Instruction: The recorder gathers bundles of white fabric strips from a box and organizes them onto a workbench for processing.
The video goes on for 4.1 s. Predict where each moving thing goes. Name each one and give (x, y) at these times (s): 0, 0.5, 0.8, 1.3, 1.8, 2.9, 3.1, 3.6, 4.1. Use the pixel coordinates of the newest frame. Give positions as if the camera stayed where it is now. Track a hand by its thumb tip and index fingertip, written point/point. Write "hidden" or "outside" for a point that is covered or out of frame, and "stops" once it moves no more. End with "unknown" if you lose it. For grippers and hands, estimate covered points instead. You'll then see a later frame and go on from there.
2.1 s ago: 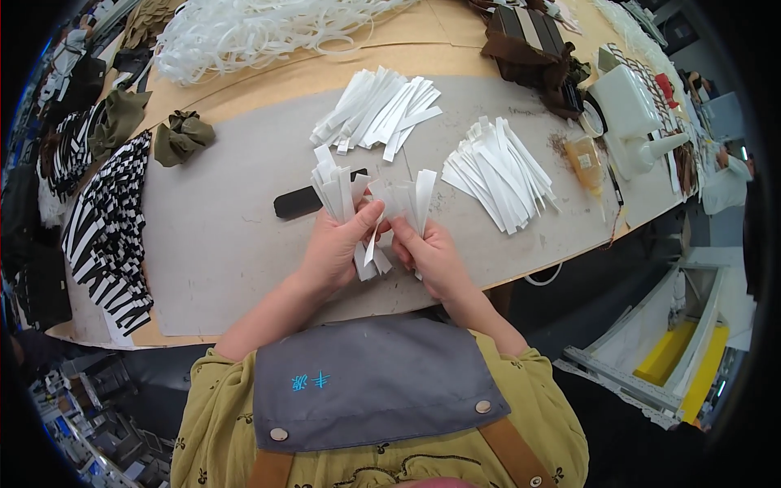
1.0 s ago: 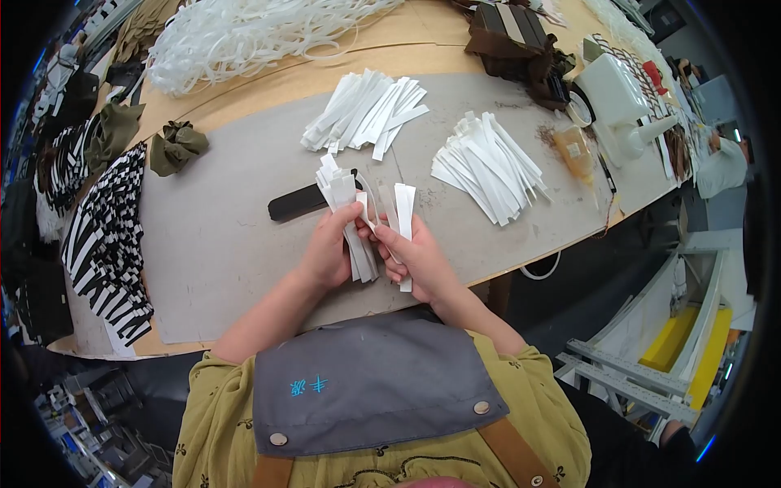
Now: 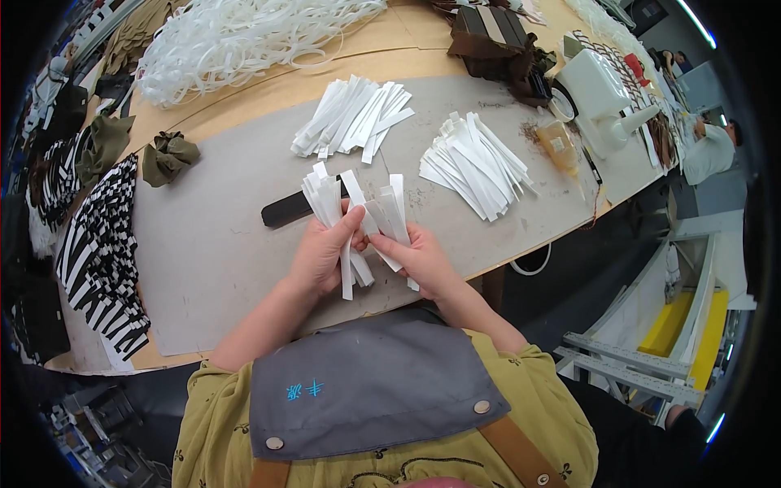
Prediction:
bundle of white fabric strips: (336, 227) (344, 230) (341, 227) (338, 223) (343, 229) (331, 219) (332, 229) (349, 236) (342, 233)
left hand: (354, 206)/(359, 209) (365, 216)/(368, 215) (368, 217)/(367, 220) (359, 213)/(364, 212) (358, 212)/(363, 208) (330, 193)/(341, 195) (333, 195)/(343, 202) (375, 225)/(375, 216) (347, 203)/(353, 211)
right hand: (377, 236)/(372, 236) (398, 220)/(382, 240) (392, 221)/(375, 240) (389, 220)/(375, 230) (389, 227)/(381, 246) (392, 224)/(382, 221) (391, 231)/(389, 223) (391, 236)/(382, 252) (385, 236)/(378, 244)

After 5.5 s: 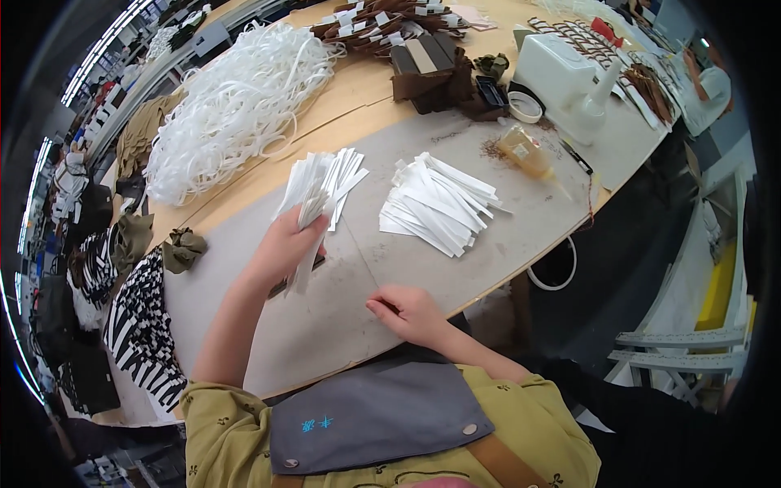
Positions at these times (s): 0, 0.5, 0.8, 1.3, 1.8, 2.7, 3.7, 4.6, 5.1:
bundle of white fabric strips: (307, 226) (322, 162) (319, 162) (314, 172) (315, 185) stops
bundle of white fabric strips: hidden hidden hidden hidden hidden hidden (351, 278) (341, 261) (343, 269)
small bunch of white fabric strips: hidden hidden hidden hidden hidden hidden (454, 171) (391, 262) (379, 255)
left hand: (324, 217)/(323, 227) (335, 173)/(323, 166) (327, 171)/(323, 150) (317, 172)/(309, 152) (377, 274)/(379, 246) (372, 271)/(380, 261) (346, 250)/(357, 256) (354, 255)/(358, 249) (354, 256)/(359, 248)
right hand: (372, 305)/(375, 305) (375, 307)/(376, 306) (367, 306)/(369, 304) (365, 308)/(367, 306) (434, 228)/(442, 219) (398, 250)/(407, 249) (455, 189)/(462, 191) (392, 243)/(382, 264) (378, 252)/(377, 265)

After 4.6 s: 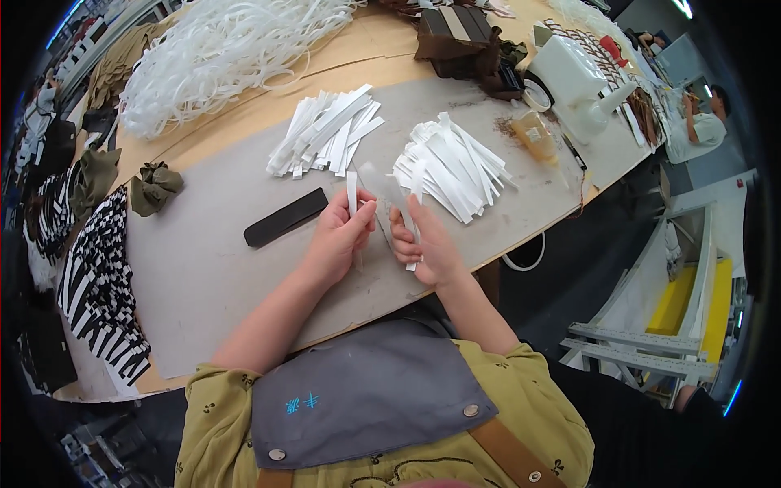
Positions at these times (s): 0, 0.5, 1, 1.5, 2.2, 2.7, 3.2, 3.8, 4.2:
bundle of white fabric strips: (354, 210) (354, 219) (354, 222) (349, 215) (348, 227) (341, 223) (338, 223) stops
small bunch of white fabric strips: (409, 217) (396, 208) (394, 209) (399, 212) (391, 214) (382, 212) (394, 207) (376, 217) (357, 230)
left hand: (371, 205)/(372, 200) (371, 206)/(373, 199) (372, 207)/(372, 206) (341, 196)/(350, 190) (366, 201)/(365, 203) (349, 188)/(358, 197) (347, 196)/(354, 204) (349, 197)/(355, 189) (339, 190)/(349, 189)
right hand: (413, 197)/(399, 219) (396, 205)/(391, 219) (396, 206)/(386, 221) (394, 207)/(384, 214) (392, 210)/(376, 217) (383, 214)/(371, 230) (393, 213)/(390, 224) (388, 217)/(385, 227) (368, 230)/(373, 230)

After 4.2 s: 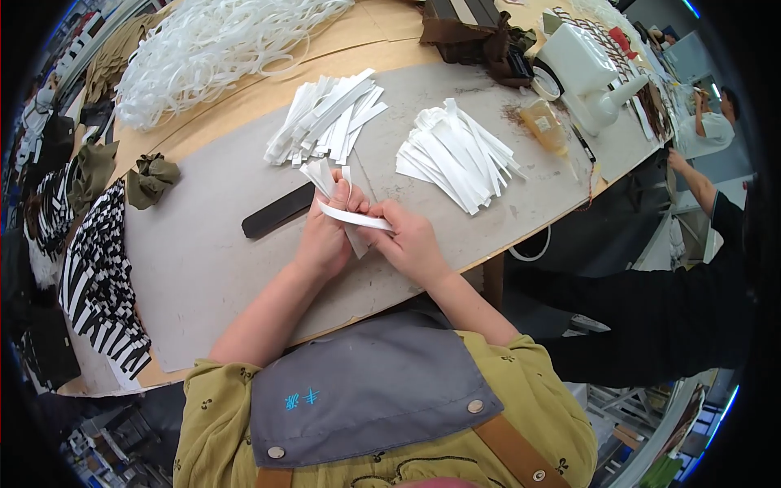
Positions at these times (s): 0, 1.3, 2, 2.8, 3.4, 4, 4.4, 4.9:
bundle of white fabric strips: (338, 207) (346, 216) (351, 216) (341, 212) (342, 211) (337, 212) (294, 199) (290, 194)
small bunch of white fabric strips: hidden (500, 125) (409, 208) (409, 201) (398, 208) (415, 208) (353, 211) (342, 216)
left hand: (340, 178)/(351, 177) (352, 182)/(358, 198) (376, 194)/(377, 193) (344, 179)/(353, 189) (359, 185)/(356, 189) (325, 169)/(344, 187) (279, 158)/(296, 172) (283, 152)/(290, 166)
right hand: (370, 220)/(376, 220) (500, 148)/(506, 145) (407, 198)/(392, 217) (410, 202)/(389, 215) (399, 211)/(388, 222) (406, 204)/(394, 211) (376, 220)/(353, 205) (369, 216)/(363, 213)

